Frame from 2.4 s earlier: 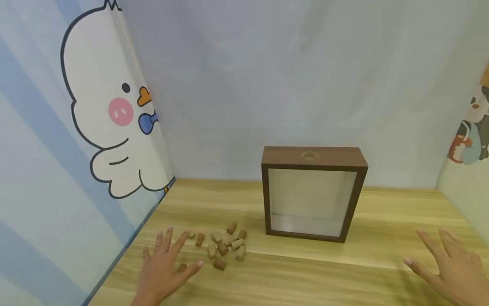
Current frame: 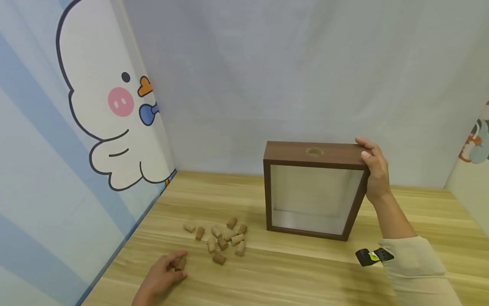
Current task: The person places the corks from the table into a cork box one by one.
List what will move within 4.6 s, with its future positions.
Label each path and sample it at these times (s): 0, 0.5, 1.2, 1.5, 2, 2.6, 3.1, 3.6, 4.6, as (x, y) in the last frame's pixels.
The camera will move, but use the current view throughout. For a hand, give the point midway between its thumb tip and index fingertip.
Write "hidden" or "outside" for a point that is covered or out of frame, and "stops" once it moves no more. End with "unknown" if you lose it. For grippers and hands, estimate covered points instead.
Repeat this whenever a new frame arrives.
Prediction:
brown cork: (180, 263) (181, 265) (191, 251) (210, 241) (236, 226) (256, 202) (276, 186) (293, 159) (316, 149)
left hand: (188, 256) (188, 259) (198, 245) (215, 236) (238, 221) (255, 201) (275, 185) (289, 158) (310, 139)

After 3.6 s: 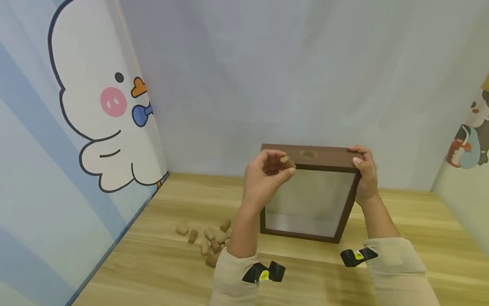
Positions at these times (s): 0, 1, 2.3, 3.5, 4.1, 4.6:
brown cork: (288, 162) (310, 153) (294, 220) stops
left hand: (284, 162) (304, 143) (272, 189) (236, 219) (228, 216) (229, 222)

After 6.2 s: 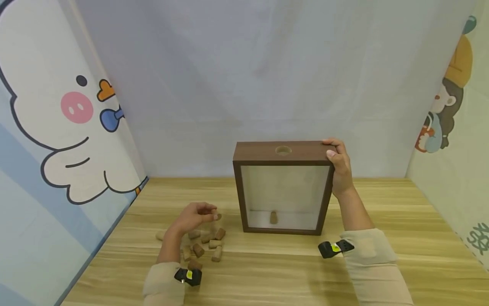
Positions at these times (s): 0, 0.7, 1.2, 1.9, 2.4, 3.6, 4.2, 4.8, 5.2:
brown cork: (217, 216) (219, 187) (217, 164) (255, 138) (282, 140) (292, 219) stops
left hand: (216, 208) (222, 184) (218, 162) (254, 141) (278, 142) (244, 178) (225, 205) (219, 219) (220, 226)

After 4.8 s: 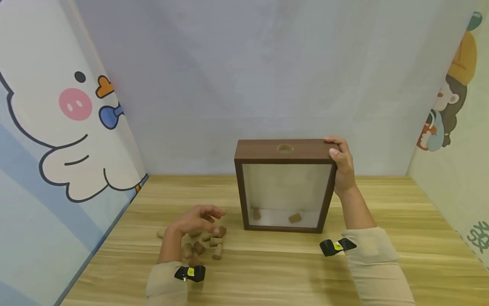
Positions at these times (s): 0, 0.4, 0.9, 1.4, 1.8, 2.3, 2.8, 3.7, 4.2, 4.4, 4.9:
brown cork: (221, 231) (221, 231) (222, 231) (223, 226) (224, 216) (229, 202) (221, 173) (260, 145) (278, 140) (282, 147) (269, 212)
left hand: (221, 218) (221, 225) (222, 225) (222, 223) (221, 214) (227, 198) (220, 172) (260, 145) (277, 139) (279, 140) (269, 163)

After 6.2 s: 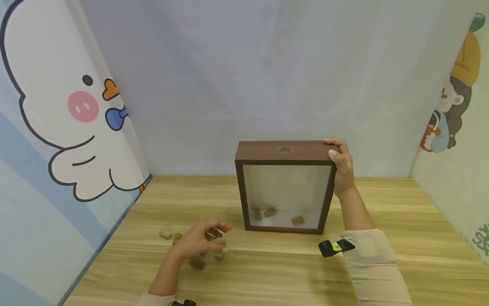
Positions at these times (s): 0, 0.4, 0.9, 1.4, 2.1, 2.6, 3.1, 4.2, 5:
light tan cork: (219, 254) (219, 254) (222, 250) (221, 252) (226, 237) (227, 203) (240, 186) (284, 139) (284, 214)
left hand: (228, 233) (221, 246) (221, 245) (222, 245) (225, 232) (227, 201) (237, 181) (281, 140) (271, 172)

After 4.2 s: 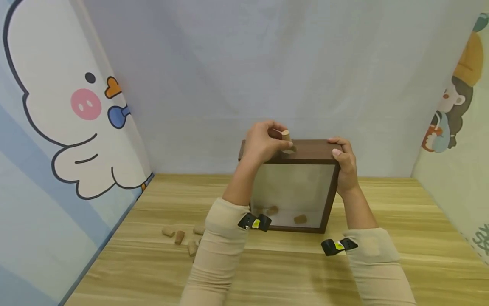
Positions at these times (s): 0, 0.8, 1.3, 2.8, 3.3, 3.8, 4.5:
light tan cork: (287, 138) (286, 213) stops
light tan cork: (222, 241) (222, 241) (222, 241) (223, 241) (225, 241) (225, 223) (239, 197)
left hand: (284, 139) (274, 170) (254, 194) (219, 236) (222, 235) (222, 221) (240, 195)

